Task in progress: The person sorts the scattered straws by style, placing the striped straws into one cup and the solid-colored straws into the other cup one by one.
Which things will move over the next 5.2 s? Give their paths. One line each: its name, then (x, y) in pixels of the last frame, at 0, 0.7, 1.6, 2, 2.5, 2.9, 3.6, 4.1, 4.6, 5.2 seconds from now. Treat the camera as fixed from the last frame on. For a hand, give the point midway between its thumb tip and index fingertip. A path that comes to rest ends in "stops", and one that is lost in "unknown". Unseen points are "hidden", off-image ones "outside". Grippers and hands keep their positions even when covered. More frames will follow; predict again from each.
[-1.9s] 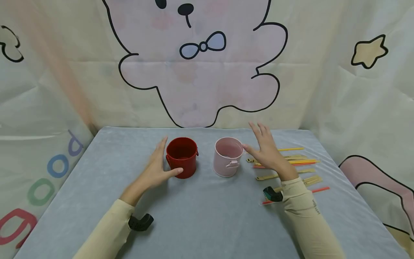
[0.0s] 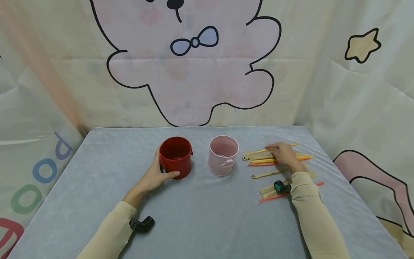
yellow plastic straw: (272, 149) (274, 150) (270, 128) (270, 117) (266, 105) (246, 107) (217, 111) (192, 124) (185, 130) (183, 130)
right hand: (272, 149) (273, 150) (270, 128) (270, 122) (260, 112) (240, 114) (213, 117) (192, 131) (185, 136) (225, 124)

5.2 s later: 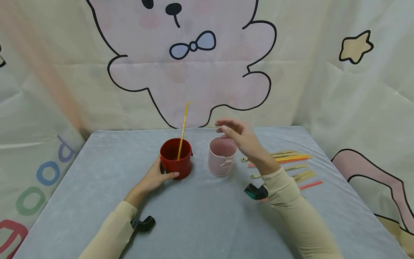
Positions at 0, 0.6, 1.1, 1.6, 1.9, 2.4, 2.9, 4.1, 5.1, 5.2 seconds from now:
yellow plastic straw: (282, 160) (282, 160) (282, 160) (281, 160) (282, 161) (283, 163) (283, 161) (276, 150) (255, 125) (252, 122)
right hand: (224, 125) (269, 134) (272, 146) (275, 159) (277, 160) (277, 164) (276, 161) (272, 148) (257, 121) (253, 117)

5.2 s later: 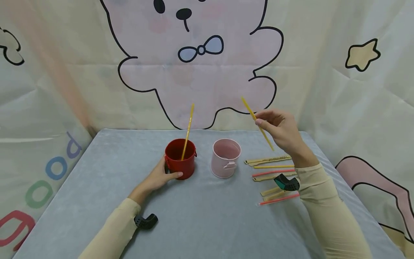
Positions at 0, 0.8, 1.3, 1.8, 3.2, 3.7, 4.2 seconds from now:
yellow plastic straw: (258, 124) (233, 103) (217, 105) (202, 113) (186, 131) stops
right hand: (258, 120) (236, 96) (222, 96) (207, 107) (218, 128) (239, 130) (266, 137)

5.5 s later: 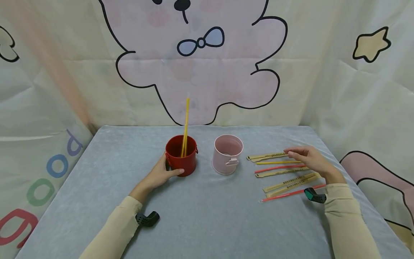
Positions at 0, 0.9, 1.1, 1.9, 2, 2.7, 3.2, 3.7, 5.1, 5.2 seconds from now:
yellow plastic straw: (289, 162) (291, 164) (291, 164) (291, 163) (291, 162) (288, 153) (285, 140) (287, 137) (259, 100) (255, 101)
right hand: (291, 153) (290, 162) (289, 163) (290, 164) (290, 163) (291, 152) (290, 143) (290, 134) (261, 96) (257, 97)

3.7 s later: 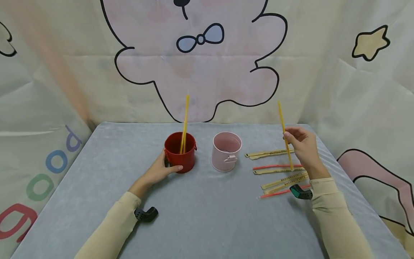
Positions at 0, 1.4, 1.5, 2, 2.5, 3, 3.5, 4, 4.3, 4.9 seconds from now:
yellow plastic straw: (285, 135) (258, 97) (253, 98) (238, 99) (222, 99) (211, 98) (196, 114) (191, 121) (186, 123) (186, 123)
right hand: (288, 132) (260, 94) (256, 95) (241, 94) (224, 93) (215, 94) (198, 113) (193, 123) (192, 122) (194, 120)

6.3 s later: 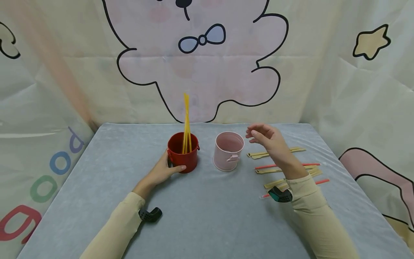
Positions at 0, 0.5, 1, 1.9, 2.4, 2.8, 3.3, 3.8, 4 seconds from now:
red plastic straw: (287, 165) (287, 165) (287, 165) (287, 164) (286, 164) (287, 164) (288, 160) (286, 156) (284, 155)
right hand: (253, 131) (274, 139) (281, 149) (283, 166) (281, 167) (282, 166) (281, 162) (281, 157) (281, 156)

